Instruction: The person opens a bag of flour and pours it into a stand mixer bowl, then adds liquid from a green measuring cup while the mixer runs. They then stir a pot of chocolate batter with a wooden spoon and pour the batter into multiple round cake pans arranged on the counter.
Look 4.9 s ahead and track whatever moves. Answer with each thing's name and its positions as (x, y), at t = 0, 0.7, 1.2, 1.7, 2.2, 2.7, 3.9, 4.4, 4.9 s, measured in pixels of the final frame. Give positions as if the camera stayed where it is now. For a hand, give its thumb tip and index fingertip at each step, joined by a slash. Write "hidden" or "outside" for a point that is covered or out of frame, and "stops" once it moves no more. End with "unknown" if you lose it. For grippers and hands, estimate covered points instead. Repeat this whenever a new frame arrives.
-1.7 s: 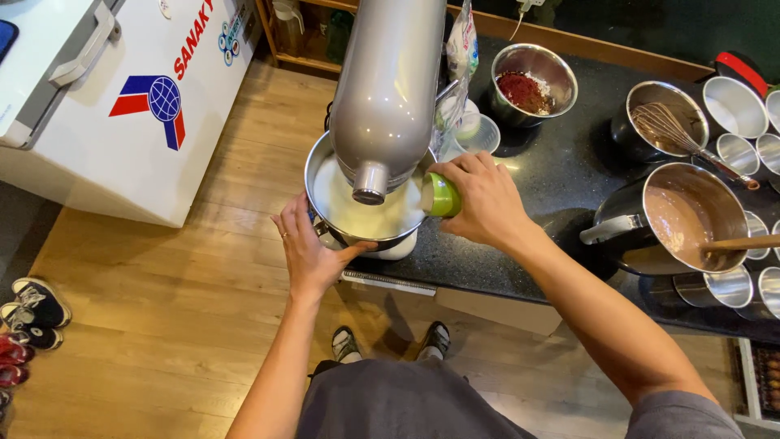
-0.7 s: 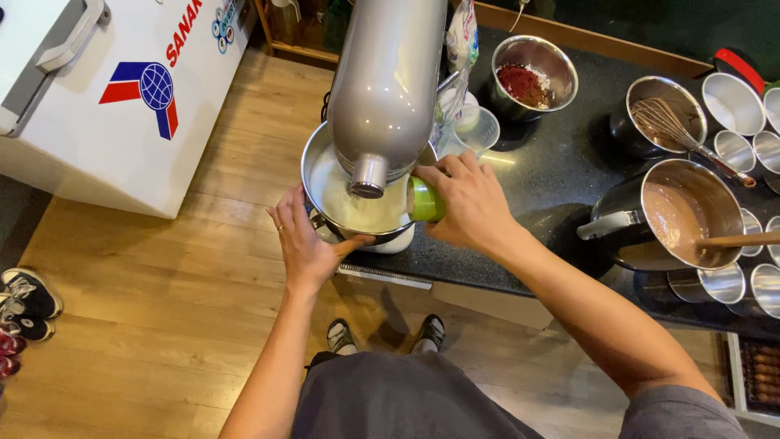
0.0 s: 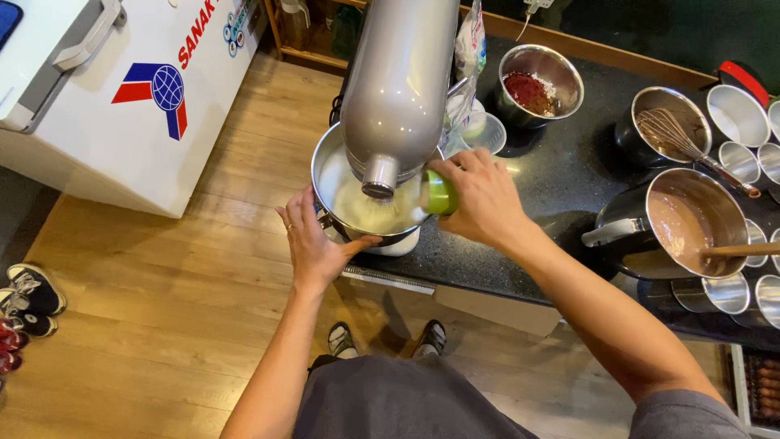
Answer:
green measuring cup: (438, 193) (443, 194) (448, 180) (441, 191) (440, 193) (447, 167) (432, 193) (442, 183) (437, 189)
right hand: (446, 220)/(431, 164) (450, 223)/(437, 166) (451, 211)/(442, 153) (448, 216)/(435, 163) (448, 221)/(434, 164) (447, 195)/(443, 141) (443, 215)/(431, 164) stops

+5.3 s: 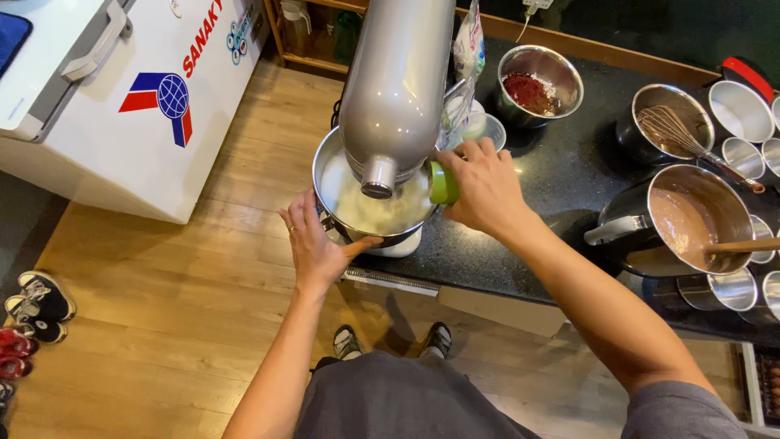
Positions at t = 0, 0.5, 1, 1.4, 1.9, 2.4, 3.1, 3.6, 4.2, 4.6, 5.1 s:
green measuring cup: (442, 182) (442, 193) (432, 200) (438, 189) (439, 187) (443, 158) (438, 182) (431, 191) (430, 190) (424, 195) (437, 185)
right hand: (450, 210)/(434, 160) (454, 220)/(436, 167) (445, 224)/(427, 172) (450, 219)/(431, 165) (454, 213)/(436, 158) (440, 177)/(440, 131) (459, 185)/(431, 156) (456, 193)/(430, 161) (451, 186)/(436, 158) (445, 194)/(427, 164) (454, 198)/(447, 163)

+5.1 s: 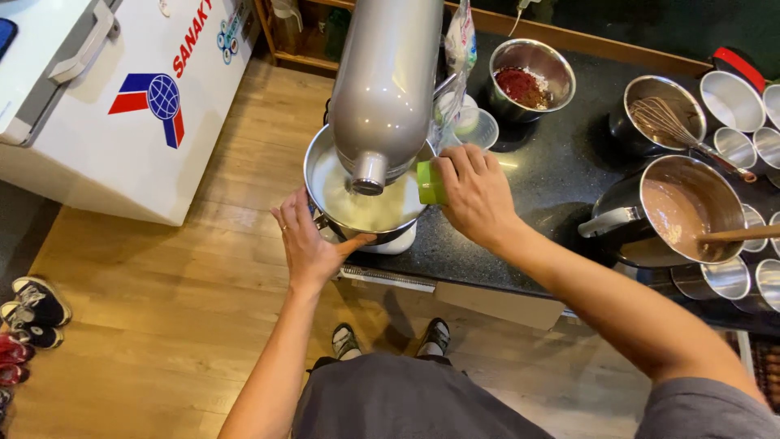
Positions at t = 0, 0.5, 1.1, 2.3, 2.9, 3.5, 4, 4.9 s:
green measuring cup: (429, 182) (501, 206) (519, 151) (547, 152) stops
steel pot of chocolate batter with gray handle: (678, 215) (678, 215) (678, 215) (655, 221) (746, 274) outside outside outside
wooden spoon: (741, 234) (741, 234) (741, 234) (725, 237) outside outside outside outside
left hand: (375, 236)/(306, 187) (375, 240)/(312, 189) (422, 286)/(408, 277) (585, 214)/(575, 199) (646, 305)/(629, 293) (727, 316)/(707, 308) (741, 313)/(721, 304) outside
right hand: (447, 195)/(439, 159) (471, 212)/(506, 195) (478, 171)/(510, 159) (741, 233)/(759, 226) outside outside outside outside

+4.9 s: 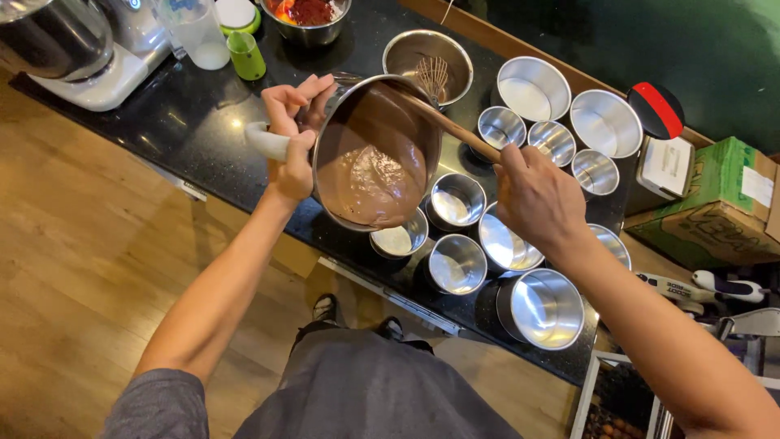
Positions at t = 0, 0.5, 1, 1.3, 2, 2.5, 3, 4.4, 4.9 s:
steel pot of chocolate batter with gray handle: (377, 152) (375, 146) (368, 139) (371, 139) (367, 137) (360, 136) (360, 136) (356, 136) (363, 128)
wooden spoon: (453, 128) (453, 176) (448, 172) (457, 131) (449, 194) (445, 213) (456, 194) (444, 232) (466, 209)
left hand: (309, 135)/(299, 98) (307, 132)/(300, 95) (300, 127)/(291, 94) (302, 127)/(294, 93) (305, 127)/(295, 97) (302, 131)/(291, 104) (299, 126)/(287, 109) (293, 126)/(282, 108) (307, 131)/(292, 112)
right hand: (495, 172)/(509, 166) (500, 215)/(515, 218) (507, 209)/(526, 213) (503, 168)/(520, 172) (498, 230)/(515, 230) (499, 245)/(514, 246) (510, 234)/(528, 233) (488, 262)/(503, 260) (523, 246)/(540, 243)

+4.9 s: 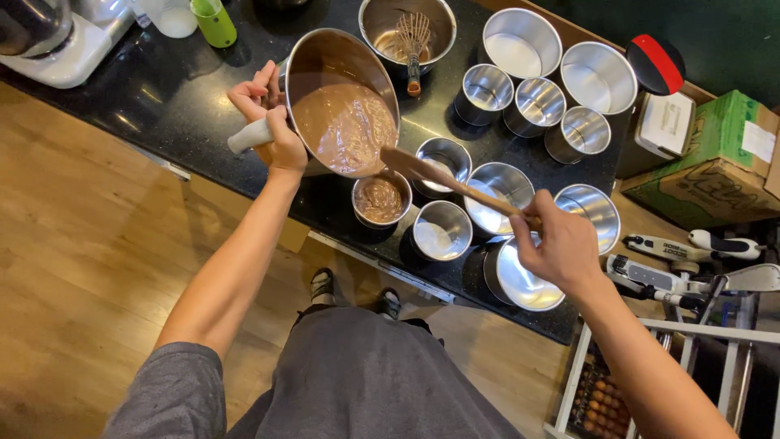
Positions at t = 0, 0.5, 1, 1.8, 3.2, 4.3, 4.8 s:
steel pot of chocolate batter with gray handle: (340, 104) (345, 103) (357, 114) (406, 129) (406, 120) (390, 110) (373, 105)
wooden spoon: (453, 184) (436, 171) (475, 155) (486, 184) (485, 190) (476, 209) (480, 216)
left hand: (281, 109)/(263, 89) (278, 99)/(263, 83) (291, 114)/(276, 87) (347, 121)/(338, 90) (342, 109)/(334, 77) (330, 107)/(319, 82) (313, 107)/(300, 85)
right hand: (511, 220)/(528, 216) (484, 206)/(500, 203) (528, 199)/(551, 194) (528, 227)/(550, 232) (527, 226)/(550, 233) (527, 244)/(551, 249) (522, 247)/(539, 250)

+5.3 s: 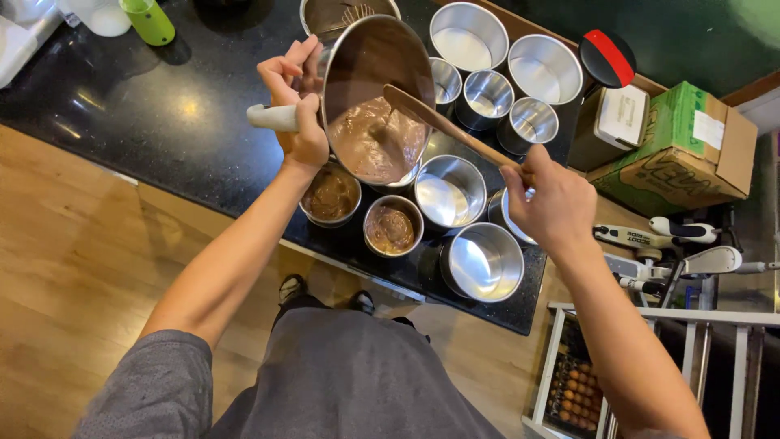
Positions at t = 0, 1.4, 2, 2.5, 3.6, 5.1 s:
steel pot of chocolate batter with gray handle: (374, 100) (374, 94) (377, 93) (378, 93) (357, 74) (474, 115)
wooden spoon: (452, 130) (452, 162) (460, 108) (449, 163) (442, 137) (508, 204)
left hand: (309, 100)/(297, 71) (320, 86)/(309, 62) (319, 83)/(310, 58) (323, 85)/(313, 63) (290, 68)/(276, 44) (432, 104)/(427, 78)
right hand: (503, 171)/(528, 176) (487, 197)/(508, 203) (492, 142)/(512, 149) (483, 193)/(503, 198) (479, 175)/(502, 179) (541, 247)/(560, 260)

